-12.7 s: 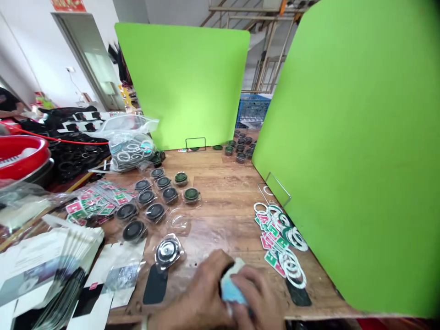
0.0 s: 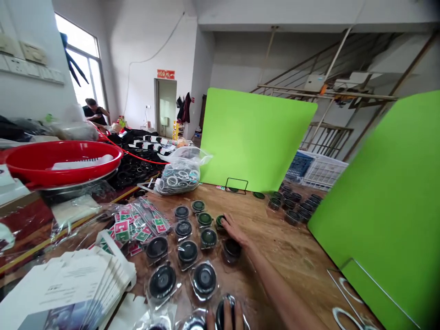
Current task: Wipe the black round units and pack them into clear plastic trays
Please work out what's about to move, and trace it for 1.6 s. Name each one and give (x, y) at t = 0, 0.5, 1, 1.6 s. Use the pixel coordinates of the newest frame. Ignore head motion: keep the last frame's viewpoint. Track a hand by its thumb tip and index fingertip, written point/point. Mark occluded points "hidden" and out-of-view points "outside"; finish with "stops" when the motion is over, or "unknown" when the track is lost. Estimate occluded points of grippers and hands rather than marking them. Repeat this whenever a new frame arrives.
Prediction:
right hand: (219, 217)/(221, 213) (192, 202)/(193, 198) (217, 220)/(214, 219) outside

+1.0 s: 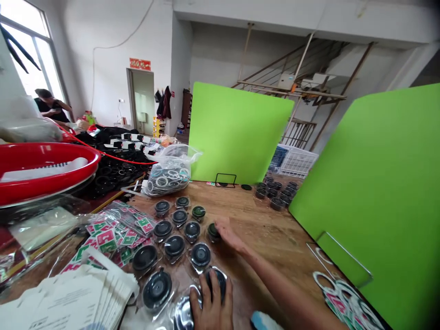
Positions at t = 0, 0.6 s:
right hand: (214, 216)/(210, 215) outside

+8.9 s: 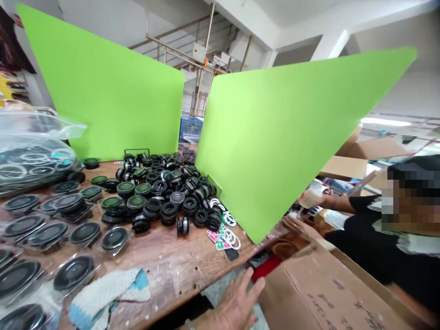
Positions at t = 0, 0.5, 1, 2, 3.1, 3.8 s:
blue and white cloth: (109, 295) (109, 295) (109, 295) (130, 285) hidden (157, 255)

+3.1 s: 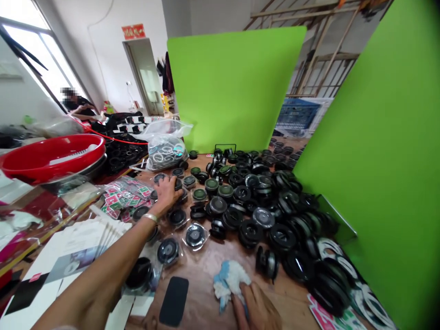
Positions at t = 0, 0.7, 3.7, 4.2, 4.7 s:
blue and white cloth: hidden (230, 286) hidden hidden outside
left hand: (183, 189)/(177, 179) (203, 227)/(193, 212) unknown

